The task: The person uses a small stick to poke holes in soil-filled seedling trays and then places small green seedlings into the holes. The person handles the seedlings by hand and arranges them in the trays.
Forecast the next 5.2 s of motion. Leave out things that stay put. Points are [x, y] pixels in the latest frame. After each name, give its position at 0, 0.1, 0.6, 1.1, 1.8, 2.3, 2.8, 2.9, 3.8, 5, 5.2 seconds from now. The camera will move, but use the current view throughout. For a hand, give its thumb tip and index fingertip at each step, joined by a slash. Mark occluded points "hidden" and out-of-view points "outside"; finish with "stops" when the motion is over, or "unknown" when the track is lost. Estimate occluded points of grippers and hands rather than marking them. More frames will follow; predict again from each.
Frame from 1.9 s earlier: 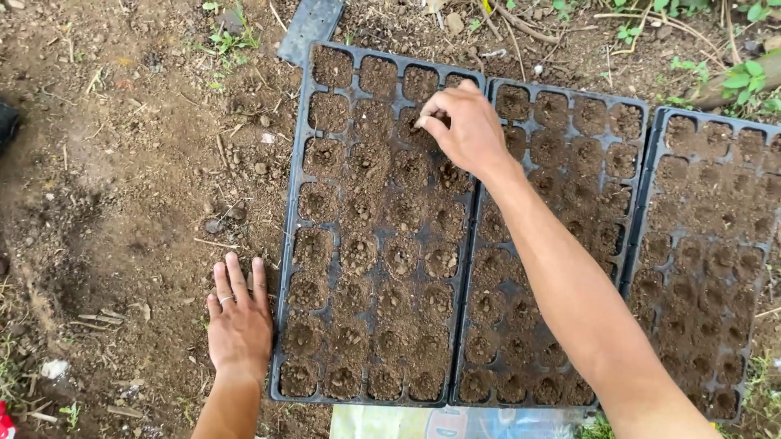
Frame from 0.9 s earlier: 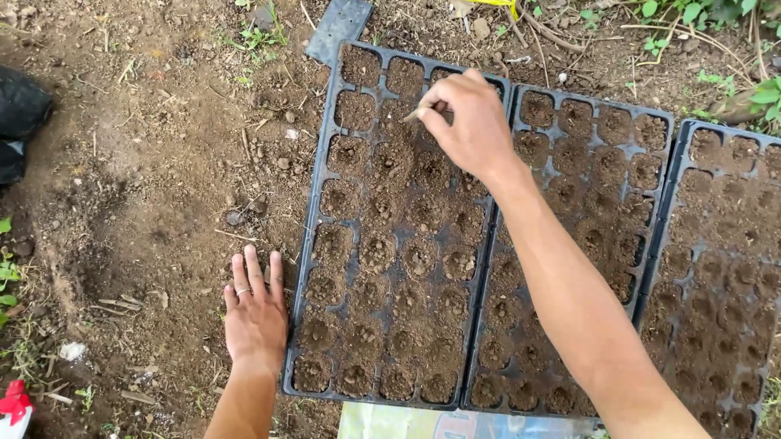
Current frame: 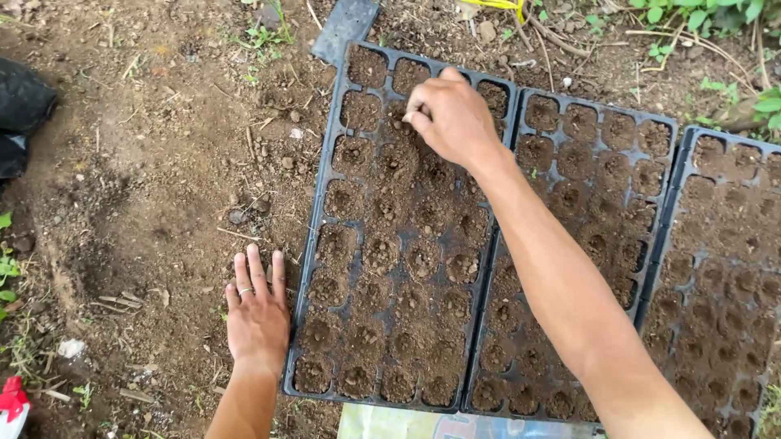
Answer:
small wooden stick: [408, 117] [407, 110] [398, 102] [365, 110] [366, 108] [439, 88] [497, 90] [500, 89] [497, 97] [455, 82] [456, 83]
right hand: [410, 116]/[414, 122] [416, 107]/[420, 112] [413, 98]/[414, 102] [367, 109]/[376, 116] [370, 103]/[375, 112] [457, 80]/[450, 86] [508, 84]/[512, 89] [504, 89]/[510, 95] [493, 94]/[506, 98] [455, 73]/[456, 80] [461, 74]/[466, 81]

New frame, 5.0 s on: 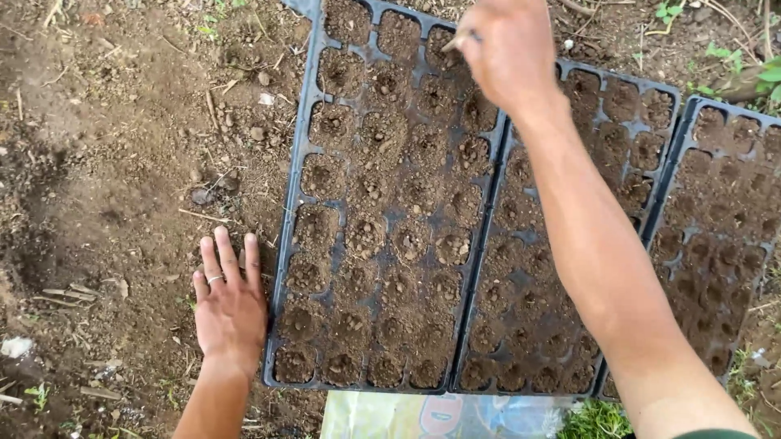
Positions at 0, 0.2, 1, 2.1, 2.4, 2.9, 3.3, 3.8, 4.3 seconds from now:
small wooden stick: [451, 45] [452, 46] [456, 25] [406, 35] [405, 34] [343, 26] [355, 16] stops
right hand: [451, 34]/[453, 43] [458, 35]/[463, 44] [474, 14]/[471, 27] [406, 20]/[411, 35] [412, 21]/[417, 34] [357, 15]/[362, 33] [350, 16]/[362, 26] [359, 8]/[361, 21] [365, 9]/[367, 11]

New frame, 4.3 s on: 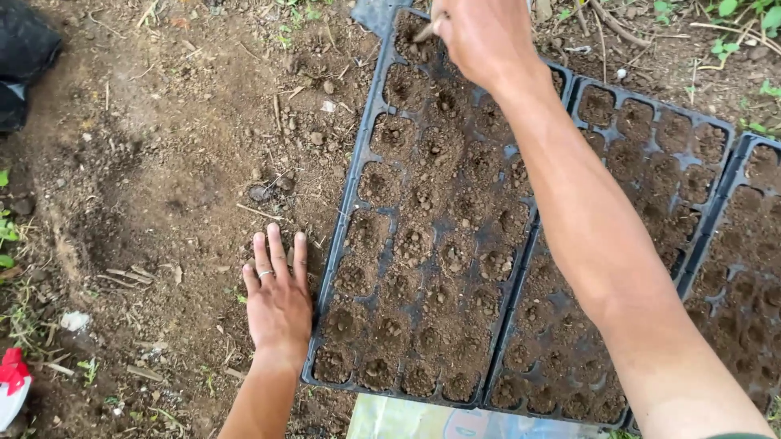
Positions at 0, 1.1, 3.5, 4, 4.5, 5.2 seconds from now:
small wooden stick: [425, 33] [701, 396] hidden hidden hidden hidden
right hand: [436, 29]/[437, 30] [722, 412]/[713, 401] outside outside outside outside

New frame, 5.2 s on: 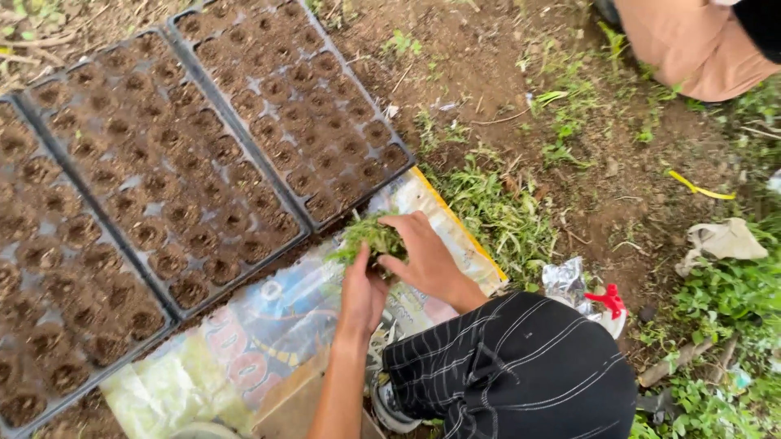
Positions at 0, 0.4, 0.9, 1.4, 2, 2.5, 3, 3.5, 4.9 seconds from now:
bunch of green seedlings: [370, 240] [380, 244] [372, 246] [372, 253] [368, 242] [373, 248] [373, 245] [375, 247] [379, 260]
single green seedling: hidden hidden hidden [419, 170] [401, 146] [405, 143] [400, 146] [387, 139] [387, 139]
left hand: [364, 241]/[392, 235] [386, 259]/[374, 251] [376, 267]/[377, 263] [350, 273]/[342, 290] [357, 267]/[358, 280] [361, 273]/[357, 288] [364, 267]/[353, 286] [362, 274]/[349, 293] [375, 285]/[372, 295]
right hand: [383, 260]/[380, 223] [396, 253]/[402, 253] [393, 250]/[398, 247] [410, 183]/[415, 181] [397, 160]/[404, 157] [398, 160]/[406, 156] [393, 163]/[400, 157] [394, 166]/[399, 151] [414, 169]/[406, 164]

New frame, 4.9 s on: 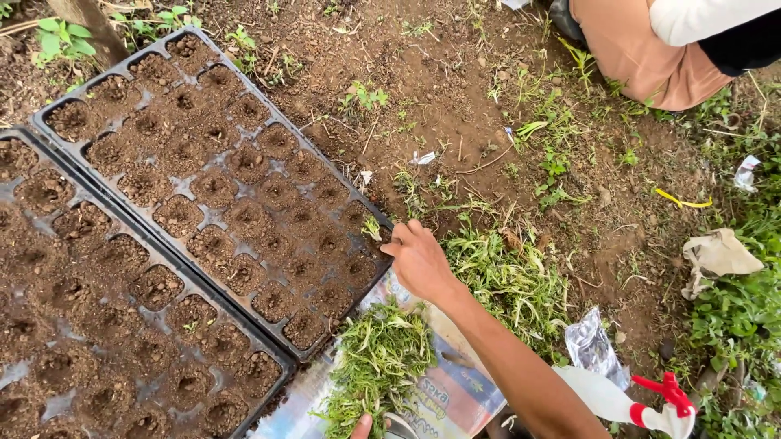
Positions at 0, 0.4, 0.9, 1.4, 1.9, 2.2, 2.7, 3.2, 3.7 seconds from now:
single green seedling: hidden hidden hidden hidden hidden [397, 253] [359, 248] stops
left hand: [383, 400]/[380, 410] [371, 405]/[367, 421] [364, 398]/[354, 418] [368, 384]/[353, 401] [372, 389]/[381, 380] [368, 398]/[378, 403] [365, 402]/[358, 415] [367, 405]/[359, 421] [366, 405]/[360, 422]
right hand: [405, 248]/[394, 241] [411, 251]/[389, 243] [385, 295]/[378, 295] [398, 365]/[393, 354] [407, 345]/[408, 322] [395, 268]/[399, 246] [361, 263]/[363, 244] [362, 273]/[365, 246] [372, 260]/[375, 263]

